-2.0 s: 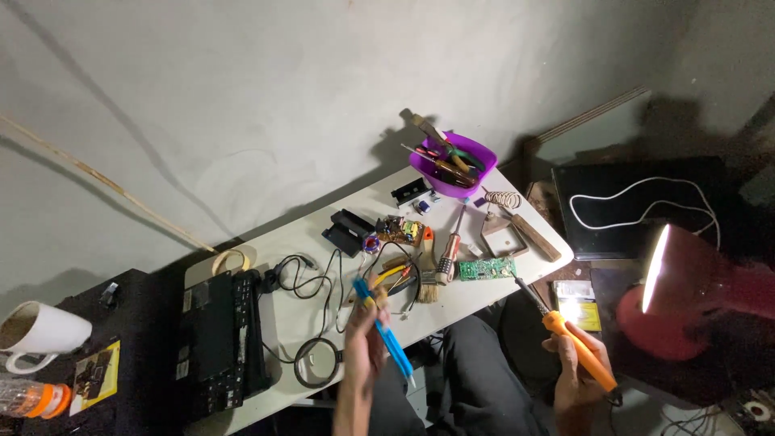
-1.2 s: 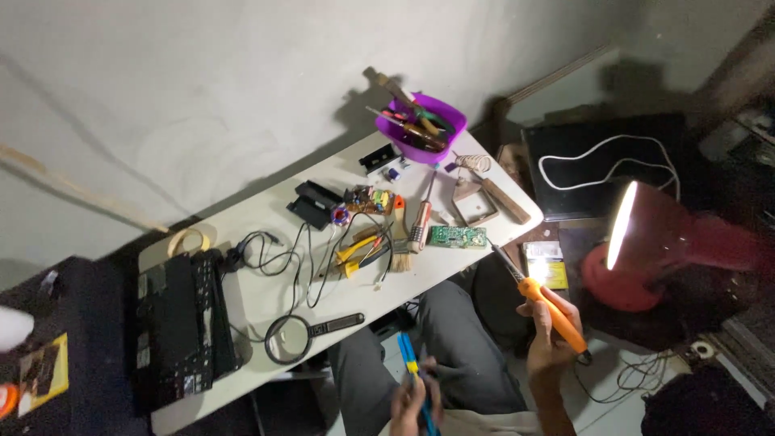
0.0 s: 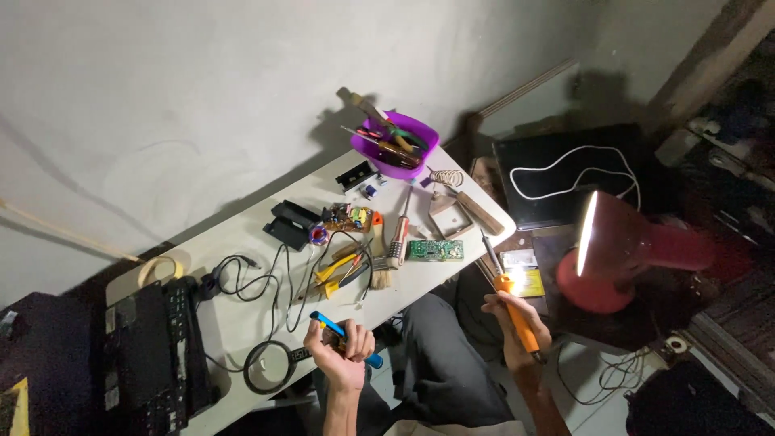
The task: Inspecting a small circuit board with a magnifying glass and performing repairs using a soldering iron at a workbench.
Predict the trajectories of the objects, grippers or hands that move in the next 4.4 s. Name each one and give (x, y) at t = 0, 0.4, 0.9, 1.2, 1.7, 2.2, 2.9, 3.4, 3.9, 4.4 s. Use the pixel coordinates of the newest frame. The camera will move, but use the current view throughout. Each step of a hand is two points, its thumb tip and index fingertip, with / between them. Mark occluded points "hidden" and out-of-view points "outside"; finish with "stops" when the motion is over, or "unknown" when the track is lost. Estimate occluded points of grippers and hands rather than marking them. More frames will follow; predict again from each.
orange soldering iron: (510, 298) (515, 304) (529, 309) (535, 309) (519, 311) (514, 309) (510, 310) (507, 306) (504, 297) (503, 297)
blue desoldering pump: (346, 340) (360, 325) (410, 260) (407, 253) (409, 252) (407, 252) (409, 255) (402, 260) stops
left hand: (316, 320)/(347, 353) (353, 315)/(364, 312) (438, 266)/(428, 238) (436, 263)/(424, 241) (440, 258)/(424, 236) (436, 259)/(427, 234) (441, 259)/(421, 239) (434, 263)/(422, 238) (434, 263)/(422, 234) (430, 262)/(415, 246)
right hand: (498, 315)/(501, 295) (504, 317)/(505, 304) (518, 320)/(520, 306) (524, 320)/(524, 307) (512, 320)/(517, 296) (507, 319)/(512, 294) (503, 318)/(510, 294) (502, 314)/(506, 296) (500, 308)/(503, 286) (500, 306)/(503, 287)

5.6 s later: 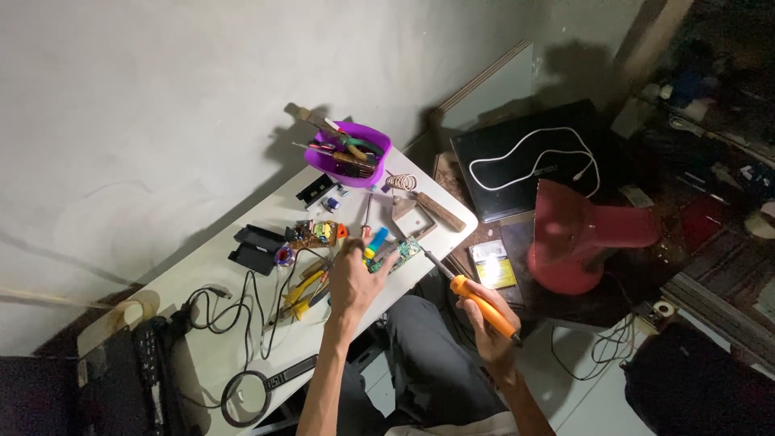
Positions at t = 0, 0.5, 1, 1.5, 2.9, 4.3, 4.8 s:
orange soldering iron: (470, 294) (463, 291) (459, 290) stops
blue desoldering pump: (364, 259) (348, 240) (350, 238) (354, 230) (360, 225) stops
left hand: (396, 255)/(373, 241) (346, 230)/(336, 208) (355, 230)/(331, 217) (353, 220)/(336, 207) (368, 217)/(340, 203) stops
right hand: (468, 304)/(469, 283) (462, 300)/(462, 281) (458, 299)/(458, 279) stops

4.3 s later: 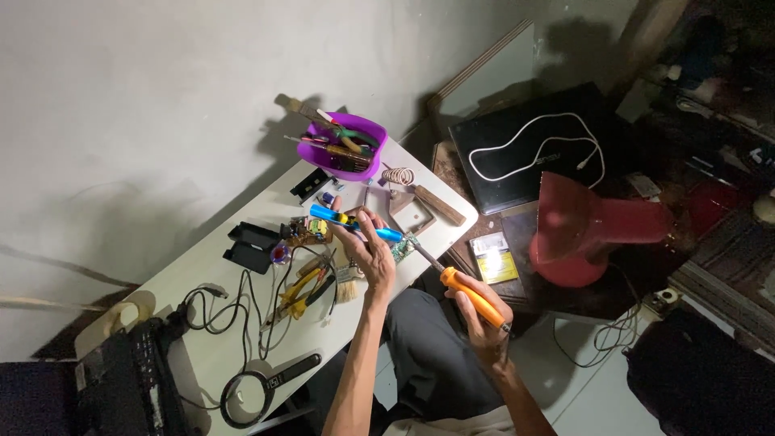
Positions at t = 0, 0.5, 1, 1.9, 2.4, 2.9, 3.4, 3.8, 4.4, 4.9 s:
left hand: (360, 215)/(340, 199) (364, 218)/(339, 203) (369, 220)/(328, 213) (371, 220)/(326, 216) (372, 225)/(328, 223) (373, 231)/(340, 232) (372, 225)/(325, 225) (371, 229)/(360, 222) (375, 229)/(333, 230) (366, 225)/(340, 209)

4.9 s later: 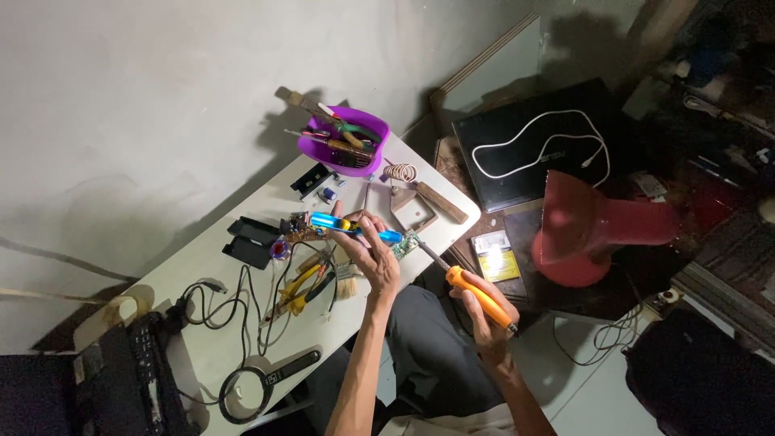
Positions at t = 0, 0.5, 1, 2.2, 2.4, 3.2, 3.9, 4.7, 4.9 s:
orange soldering iron: (464, 285) (483, 284) (493, 289) (508, 295) (505, 294) (505, 286) (463, 283) stops
blue desoldering pump: (356, 229) (349, 264) (321, 289) stops
left hand: (366, 222)/(339, 205) (352, 262)/(330, 242) (316, 280)/(299, 269) (307, 286)/(298, 277) (305, 287)/(298, 277) (306, 287)/(298, 276) (311, 285)/(303, 272) stops
right hand: (466, 294)/(465, 275) (489, 287)/(484, 270) (497, 294)/(494, 275) (510, 299)/(508, 283) (506, 299)/(504, 282) (524, 291)/(510, 279) (464, 295)/(463, 274) stops

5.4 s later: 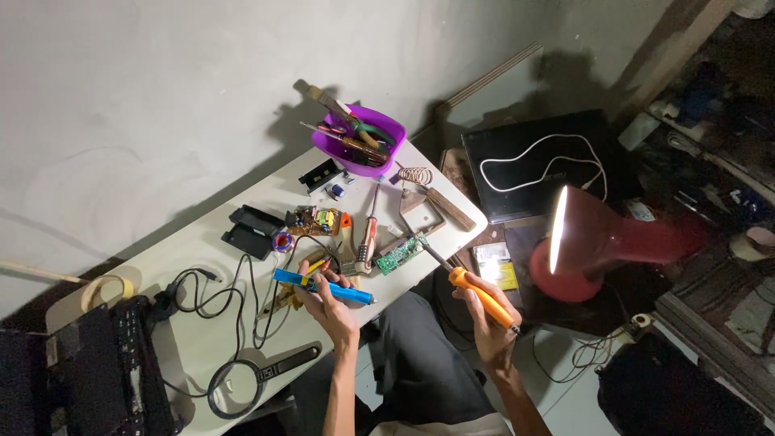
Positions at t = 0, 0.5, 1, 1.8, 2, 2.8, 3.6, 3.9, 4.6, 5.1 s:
orange soldering iron: (467, 285) (467, 285) (468, 285) (468, 284) (468, 284) (468, 285) (478, 287) (491, 300) (490, 301) (468, 292)
blue desoldering pump: (323, 287) (324, 287) (324, 286) (324, 287) (324, 286) (323, 287) (321, 288) (369, 257) (379, 271) (381, 268)
left hand: (316, 277)/(307, 264) (316, 276)/(307, 265) (316, 276)/(307, 264) (315, 277)/(307, 265) (315, 277)/(305, 264) (315, 276)/(307, 264) (314, 276)/(308, 264) (394, 267)/(380, 252) (402, 265)/(387, 254) (400, 263)/(387, 253)
right hand: (467, 294)/(469, 275) (467, 295)/(468, 277) (469, 293)/(469, 275) (468, 293)/(468, 275) (469, 294)/(471, 275) (468, 292)/(468, 274) (478, 294)/(480, 276) (494, 307)/(494, 289) (493, 309)/(493, 290) (468, 303)/(471, 283)

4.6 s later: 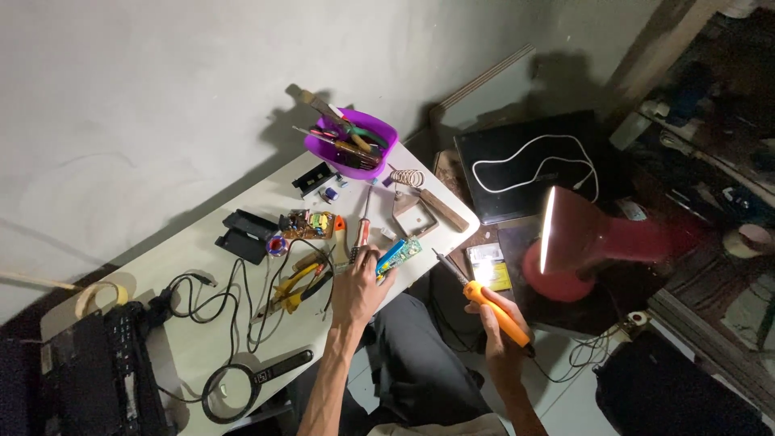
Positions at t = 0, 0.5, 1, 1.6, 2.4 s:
orange soldering iron: (483, 300) (461, 293) stops
blue desoldering pump: (373, 272) (375, 270) (374, 270) (375, 270) (356, 236)
left hand: (395, 266)/(380, 256) (393, 264)/(380, 254) (394, 265)/(380, 255) (394, 265)/(379, 253) (366, 230)/(354, 206)
right hand: (486, 308)/(485, 290) (461, 303)/(463, 283) stops

